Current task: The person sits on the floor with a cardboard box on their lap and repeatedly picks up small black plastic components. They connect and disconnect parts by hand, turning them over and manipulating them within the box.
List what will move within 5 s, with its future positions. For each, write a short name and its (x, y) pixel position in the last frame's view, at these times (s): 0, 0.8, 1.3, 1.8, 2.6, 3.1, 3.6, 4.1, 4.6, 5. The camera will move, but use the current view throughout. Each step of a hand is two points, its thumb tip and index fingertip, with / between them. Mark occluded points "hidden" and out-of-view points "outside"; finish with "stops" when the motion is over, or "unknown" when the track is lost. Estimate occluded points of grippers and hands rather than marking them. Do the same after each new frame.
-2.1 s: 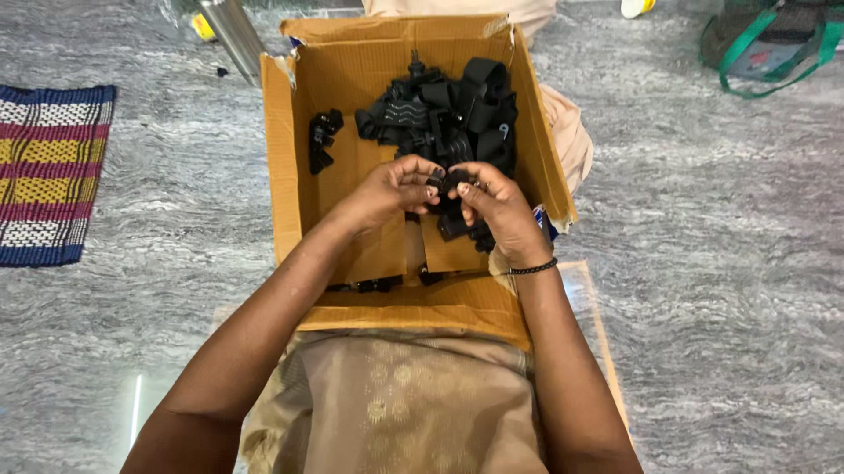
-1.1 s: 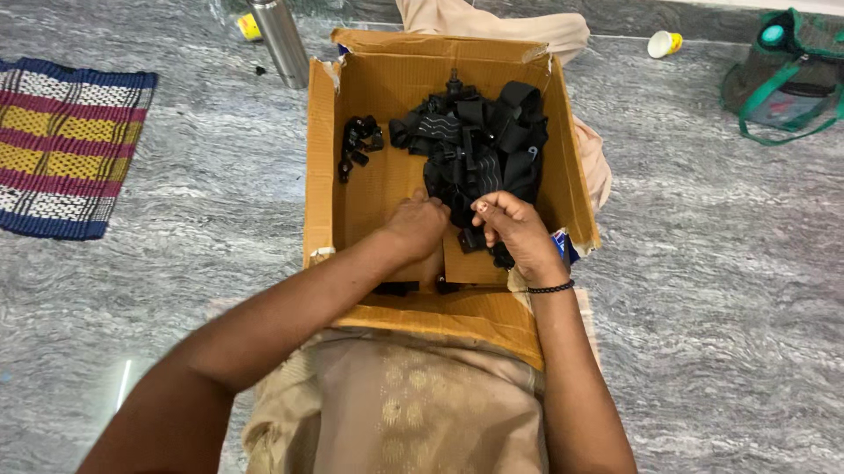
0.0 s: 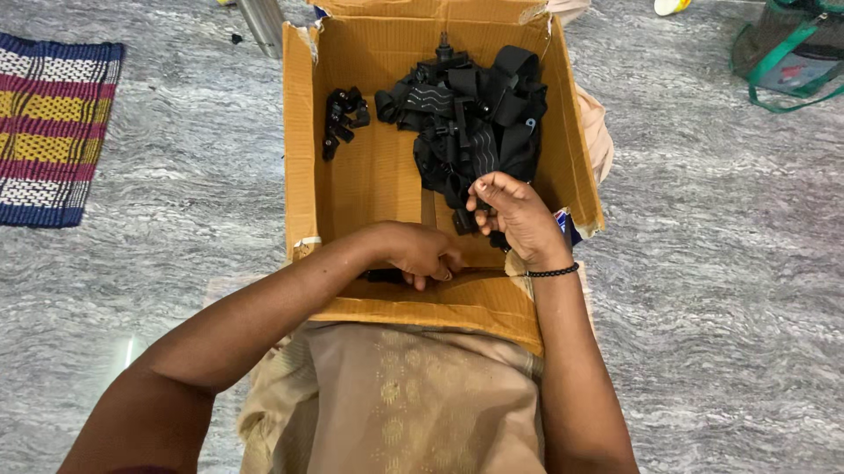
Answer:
left hand: (449, 281)/(460, 262) (432, 278)/(461, 273) (443, 274)/(433, 262) (428, 272)/(425, 260) (411, 280)/(405, 274) (421, 281)/(420, 277) (429, 286)/(425, 280) (447, 253)/(446, 246) (471, 280)/(471, 273) (470, 247)/(461, 210)

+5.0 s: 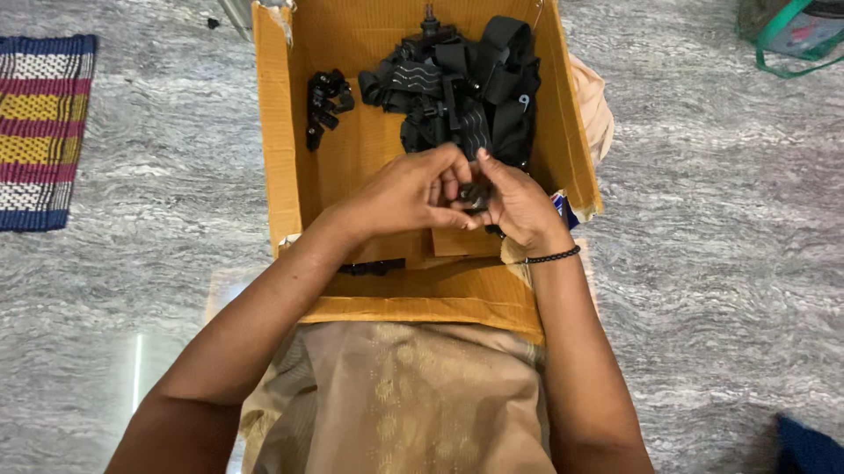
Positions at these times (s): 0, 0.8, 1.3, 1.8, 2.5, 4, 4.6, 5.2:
small black plastic mount connector: hidden hidden (465, 204) (442, 167) (432, 177) (435, 155) (449, 159) (441, 157)
small black plastic mount connector: (472, 196) (481, 195) (489, 191) (468, 186) (465, 190) (479, 160) (474, 164) (465, 164)
small black plastic mount connector: (486, 198) (494, 207) (496, 201) (491, 202) (491, 204) (503, 191) (498, 201) (498, 205)
left hand: (465, 228)/(455, 189) (386, 274)/(389, 262) (449, 215)/(456, 202) (435, 146)/(446, 153) (456, 204)/(458, 181) (445, 176)/(458, 149) (445, 175)/(451, 153) (448, 171)/(449, 150)
right hand: (488, 155)/(466, 177) (479, 168)/(468, 181) (485, 161)/(470, 169) (481, 179)/(462, 165) (477, 177)/(456, 158) (494, 151)/(482, 147) (481, 168)/(471, 154) (472, 177)/(474, 160)

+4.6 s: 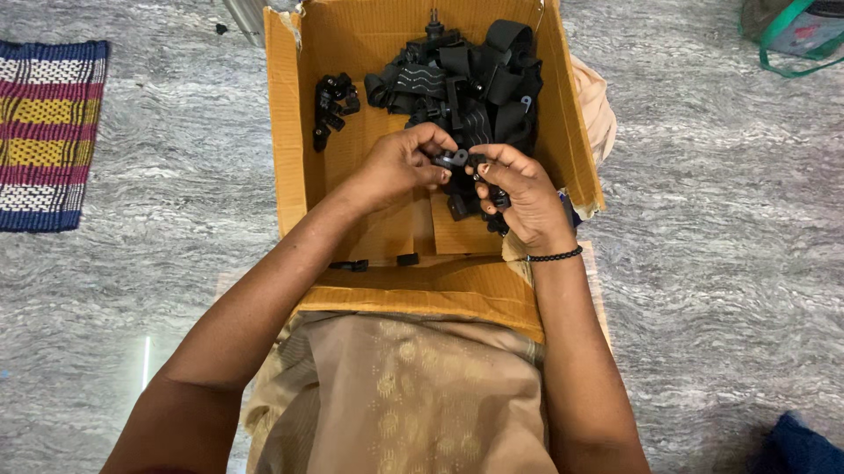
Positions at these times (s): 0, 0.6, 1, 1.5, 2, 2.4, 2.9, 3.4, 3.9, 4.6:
small black plastic mount connector: (476, 162) (468, 162) (468, 162) (466, 168) (468, 165) (458, 163) hidden hidden hidden hidden
small black plastic mount connector: (500, 199) (500, 203) hidden hidden hidden hidden (487, 189) (473, 176) (481, 172) (482, 162)
small black plastic mount connector: hidden hidden hidden hidden hidden hidden hidden (447, 172) (443, 161) (451, 153)
left hand: (448, 174)/(454, 152) (451, 170)/(452, 149) (452, 173)/(449, 152) (454, 183)/(452, 163) (454, 179)/(459, 151) (453, 179)/(453, 161) (460, 192)/(474, 139) (459, 186)/(461, 159) (457, 182)/(451, 156) (451, 162)/(456, 147)
right hand: (483, 166)/(473, 153) (474, 175)/(476, 159) (475, 175)/(480, 157) (470, 181)/(473, 163) (469, 178)/(471, 155) (468, 175)/(469, 159) (514, 135)/(463, 152) (490, 154)/(458, 156) (486, 180)/(474, 152) (491, 162)/(474, 150)

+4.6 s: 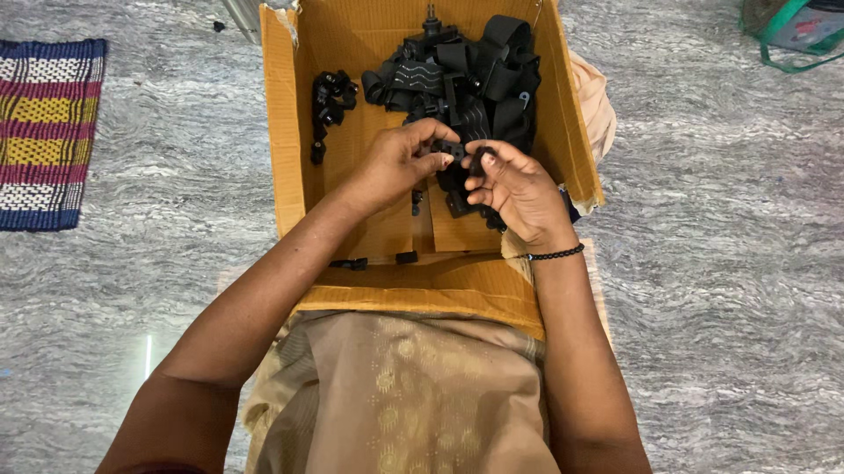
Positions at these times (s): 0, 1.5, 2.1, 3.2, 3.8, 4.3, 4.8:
left hand: (448, 161)/(453, 145) (451, 167)/(454, 148) (451, 171)/(459, 143) (416, 208)/(424, 177) (409, 212)/(411, 207) (437, 178)/(431, 171) (457, 194)/(434, 185)

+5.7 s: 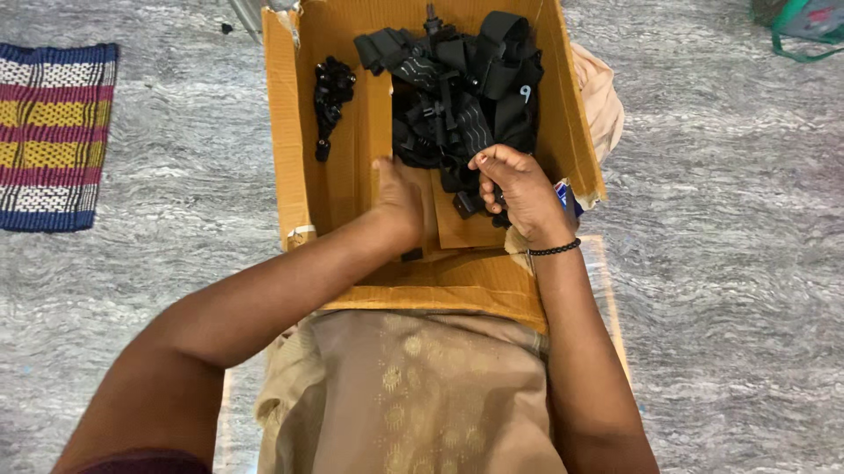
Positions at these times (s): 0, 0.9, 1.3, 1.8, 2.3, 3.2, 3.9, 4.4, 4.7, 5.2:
small black plastic mount connector: hidden hidden (477, 172) (497, 177) (493, 176) (482, 165) (466, 154) (467, 149) (470, 151) (483, 155)
left hand: (385, 236)/(406, 193) (420, 217)/(414, 184) (467, 197)/(445, 161) (413, 222)/(406, 221) (426, 250)/(423, 248) (417, 261)/(415, 246) (436, 130)/(443, 125) (444, 143)/(448, 126) (444, 150)/(451, 133) (451, 156)/(456, 139)
right hand: (479, 158)/(474, 170) (477, 156)/(470, 167) (487, 140)/(467, 165) (496, 142)/(491, 157) (493, 146)/(486, 168) (498, 156)/(479, 151) (483, 150)/(473, 147) (481, 154)/(474, 141) (485, 150)/(471, 142) (499, 135)/(482, 154)

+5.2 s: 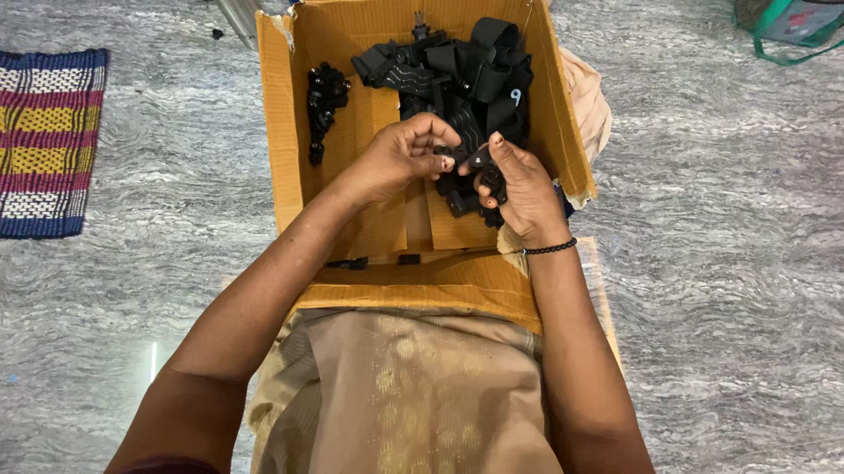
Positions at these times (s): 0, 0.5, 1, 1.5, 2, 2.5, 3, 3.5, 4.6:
small black plastic mount connector: (452, 155) (445, 144) (439, 142) (440, 142) (440, 143) (441, 145) (444, 154) (440, 156) (331, 119)
small black plastic mount connector: (480, 159) (474, 160) (465, 156) (464, 159) (463, 157) (465, 159) (460, 167) (457, 159) hidden
small black plastic mount connector: (496, 187) (494, 201) (494, 198) (494, 201) hidden hidden hidden (487, 196) (474, 187)
left hand: (449, 161)/(454, 144) (441, 144)/(447, 131) (442, 149)/(452, 131) (441, 148)/(451, 130) (440, 149)/(450, 132) (441, 150)/(453, 133) (446, 161)/(457, 144) (453, 168)/(453, 159) (444, 165)/(440, 150)
right hand: (496, 140)/(479, 159) (471, 167)/(468, 150) (475, 162)/(465, 154) (472, 167)/(464, 156) (471, 166)/(466, 154) (469, 171)/(465, 154) (465, 174)/(461, 161) (472, 162)/(465, 163) (483, 177)/(467, 148)

